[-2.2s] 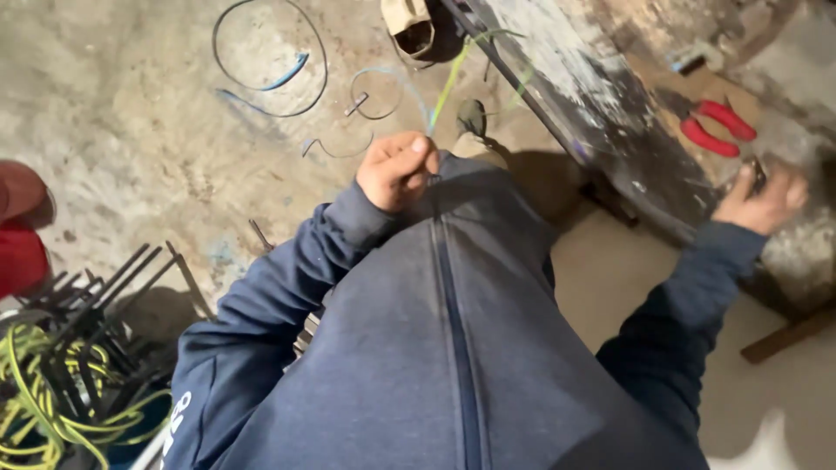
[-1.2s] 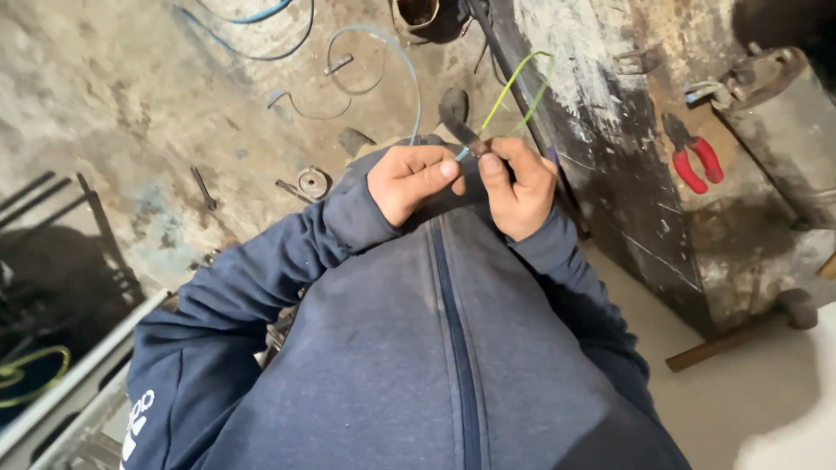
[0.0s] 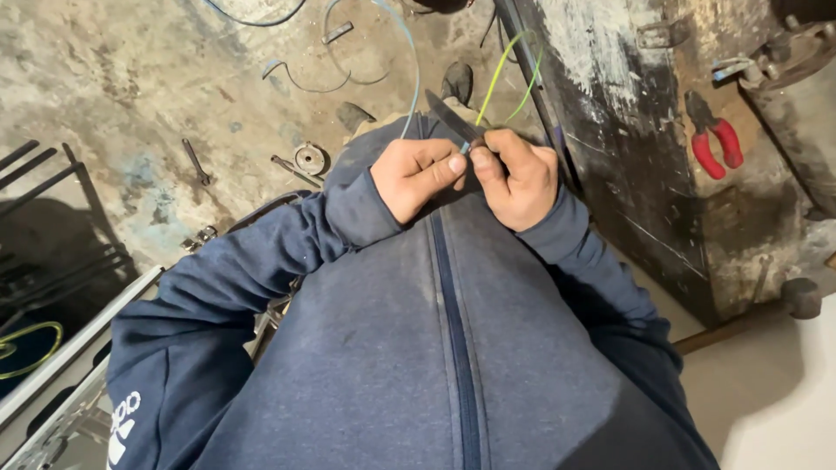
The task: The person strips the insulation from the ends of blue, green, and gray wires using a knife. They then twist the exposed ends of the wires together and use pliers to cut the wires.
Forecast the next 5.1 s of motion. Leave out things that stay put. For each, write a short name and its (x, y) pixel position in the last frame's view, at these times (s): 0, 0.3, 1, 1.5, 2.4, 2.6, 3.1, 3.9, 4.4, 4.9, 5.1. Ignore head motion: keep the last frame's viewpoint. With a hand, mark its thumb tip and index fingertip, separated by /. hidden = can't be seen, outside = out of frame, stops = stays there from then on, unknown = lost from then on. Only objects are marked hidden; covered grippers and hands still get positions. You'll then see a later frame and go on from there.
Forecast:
joined blue and green wire: (466, 148) (463, 145) (469, 149) (468, 74) (439, 176) (444, 153) (446, 174) (427, 151) (438, 159) (440, 159) (442, 170)
knife: (462, 129) (464, 134) (479, 117) (506, 72) (467, 153) (432, 187) (419, 196) (423, 191) (416, 182) (418, 182) (417, 193)
left hand: (460, 159)/(455, 186) (444, 146)/(447, 170) (455, 160)/(467, 188) (432, 122)/(440, 131) (421, 200)/(399, 210) (426, 188)/(431, 191) (420, 207)/(423, 201) (412, 185)/(418, 186) (417, 189)/(416, 195) (422, 191)/(417, 197) (425, 199)/(427, 197)
right hand: (477, 147)/(484, 143) (475, 157)/(479, 151) (486, 135)/(474, 132) (516, 98)/(502, 106) (453, 161)/(463, 170) (440, 193)/(441, 185) (430, 202)/(430, 192) (432, 197)/(441, 191) (424, 189)/(427, 183) (426, 188)/(429, 180) (427, 195)/(430, 189)

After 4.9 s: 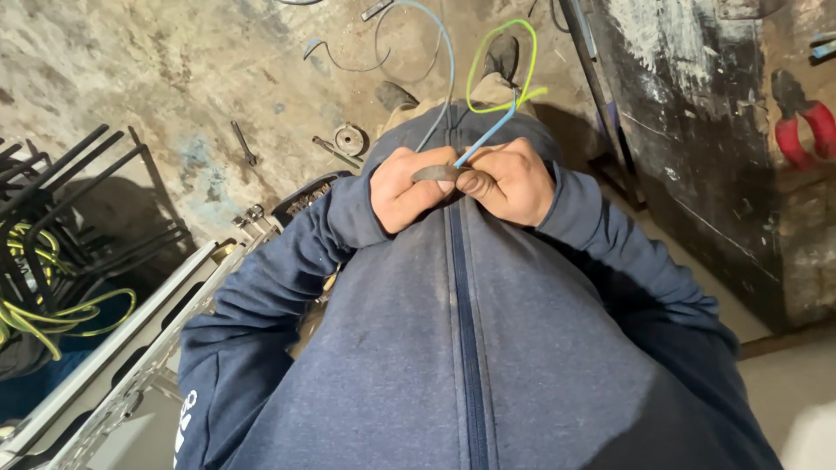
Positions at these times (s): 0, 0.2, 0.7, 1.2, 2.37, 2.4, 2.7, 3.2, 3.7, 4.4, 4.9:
joined blue and green wire: (470, 151) (473, 164) (458, 156) (447, 158) (455, 151) (457, 149) (458, 150) (460, 154) (446, 192) (457, 157) (457, 154)
left hand: (451, 186)/(446, 191) (454, 194)/(456, 191) (440, 192)/(444, 198) (427, 201)/(420, 209) (438, 193)/(445, 198) (439, 192)/(447, 197) (443, 184)/(447, 190) (440, 183)/(444, 183) (424, 210)/(432, 212) (438, 188)/(448, 189) (438, 183)/(444, 187)
right hand: (456, 180)/(458, 171) (457, 188)/(459, 180) (463, 182)/(481, 189) (494, 145)/(510, 166) (453, 176)/(464, 177) (453, 177)/(462, 177) (449, 176)/(459, 176) (448, 181)/(449, 175) (489, 154)/(501, 171) (455, 182)/(455, 182) (458, 178)/(462, 177)

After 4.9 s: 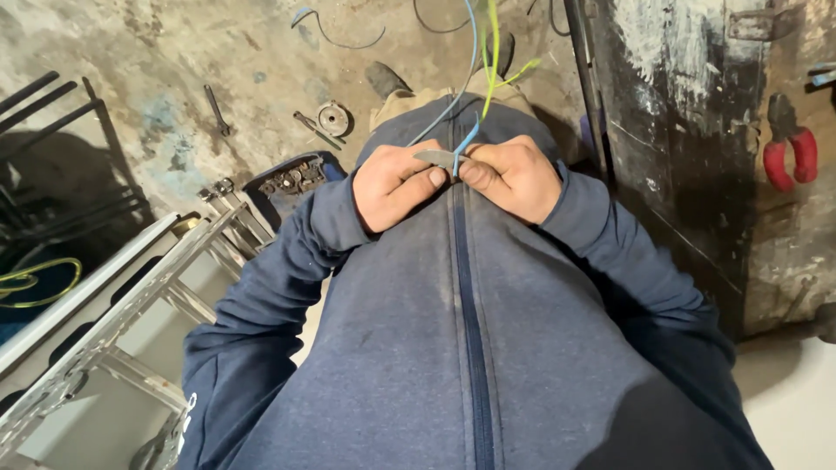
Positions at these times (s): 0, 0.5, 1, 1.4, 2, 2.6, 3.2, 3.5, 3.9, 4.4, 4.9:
joined blue and green wire: (462, 146) (447, 187) (435, 145) (464, 142) (449, 131) (455, 140) (413, 181) (439, 142) (460, 137) (456, 131) (403, 166)
knife: (448, 161) (447, 166) (446, 170) (440, 158) (450, 141) (448, 159) (477, 154) (491, 151) (436, 154) (453, 146) hidden
left hand: (441, 175)/(445, 179) (425, 211)/(431, 209) (427, 173)/(445, 159) (445, 174)/(470, 152) (432, 171)/(447, 159) (439, 159)/(447, 156) (409, 192)/(417, 198) (432, 163)/(446, 155) (450, 164)/(450, 166) (440, 162)/(448, 170) (402, 184)/(416, 187)
right hand: (460, 171)/(461, 170) (484, 148)/(492, 168) (459, 175)/(484, 181) (453, 168)/(456, 164) (490, 126)/(497, 152) (459, 166)/(476, 169) (537, 117)/(538, 148) (502, 153)/(517, 163) (451, 162)/(458, 163) (468, 158)/(486, 168) (540, 134)/(542, 156)

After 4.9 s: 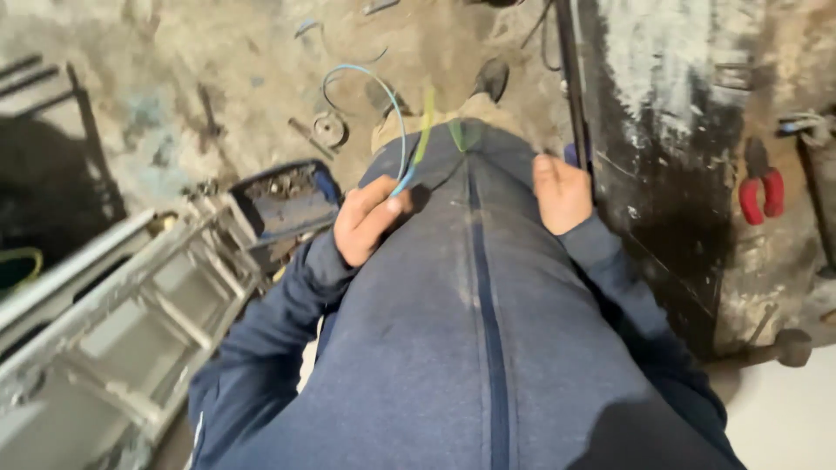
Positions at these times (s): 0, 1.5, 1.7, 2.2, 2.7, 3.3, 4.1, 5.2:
joined blue and green wire: (404, 181) (460, 159) (445, 174) (461, 164) (455, 197) (463, 160) (469, 159) (463, 153)
knife: hidden (450, 174) (447, 175) (440, 179) (479, 141) (451, 175) (460, 173) (452, 164)
left hand: (403, 199)/(415, 202) (443, 190)/(450, 191) (433, 193)/(445, 193) (445, 186)/(454, 181) (444, 203)/(454, 205) (453, 185)/(475, 153) (453, 189)/(467, 180) (450, 185)/(456, 182)
right hand: (531, 158)/(532, 178) (469, 178)/(472, 183) (508, 154)/(512, 179) (454, 187)/(463, 189) (490, 160)/(500, 175) (464, 185)/(474, 186) (473, 183)/(474, 179) (467, 174)/(473, 177)

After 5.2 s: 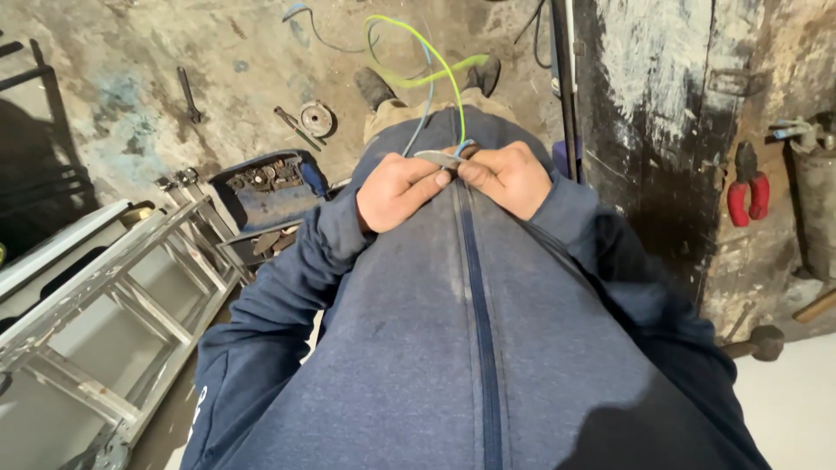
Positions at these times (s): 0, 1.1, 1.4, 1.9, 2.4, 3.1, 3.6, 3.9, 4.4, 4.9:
joined blue and green wire: (460, 149) (463, 140) (458, 143) (452, 178) (459, 166) (464, 167) (462, 161) (456, 142) (473, 157) (449, 144)
knife: (448, 159) (446, 152) (441, 156) (504, 140) (559, 161) (517, 168) (576, 80) (570, 104) (578, 101) (544, 145)
left hand: (446, 180)/(452, 178) (443, 157)/(452, 162) (447, 166)/(443, 175) (440, 186)/(455, 188) (440, 181)/(456, 153) (451, 172)/(445, 171) (453, 170)/(458, 163) (446, 144)/(454, 150) (471, 167)/(455, 157) (444, 116)/(450, 139)
right hand: (463, 170)/(468, 173) (455, 163)/(464, 163) (456, 161)/(465, 164) (508, 143)/(507, 166) (537, 176)/(549, 170) (480, 173)/(487, 175) (535, 103)/(509, 109) (533, 126)/(510, 134) (542, 120)/(515, 135) (495, 163)/(502, 189)

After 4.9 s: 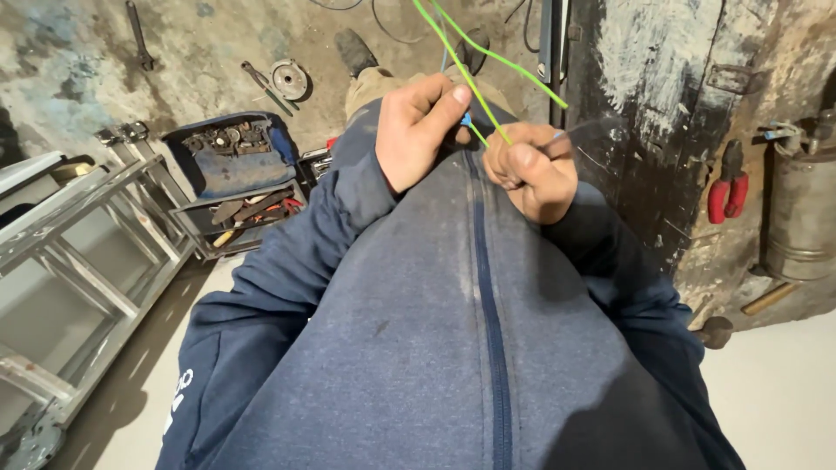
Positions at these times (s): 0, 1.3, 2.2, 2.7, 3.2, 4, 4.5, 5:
joined blue and green wire: (468, 123) (486, 146) (461, 128) (468, 135) (481, 126) (499, 97) (463, 56) (463, 129)
knife: (575, 134) (580, 132) (498, 206) (623, 88) (636, 78) (527, 88) (519, 102) (505, 93)
left hand: (465, 90)/(466, 116) (478, 138)/(476, 134) (467, 85)/(453, 110) (462, 111)/(451, 124) (468, 132)/(465, 127) (473, 110)/(458, 101) (447, 98)/(436, 79) (467, 137)/(445, 121)
right hand: (521, 148)/(520, 177) (531, 141)/(528, 171) (471, 200)/(493, 197) (587, 97)/(556, 124) (592, 89)/(559, 134) (480, 107)/(478, 100) (485, 118)/(489, 103) (472, 130)/(475, 120)

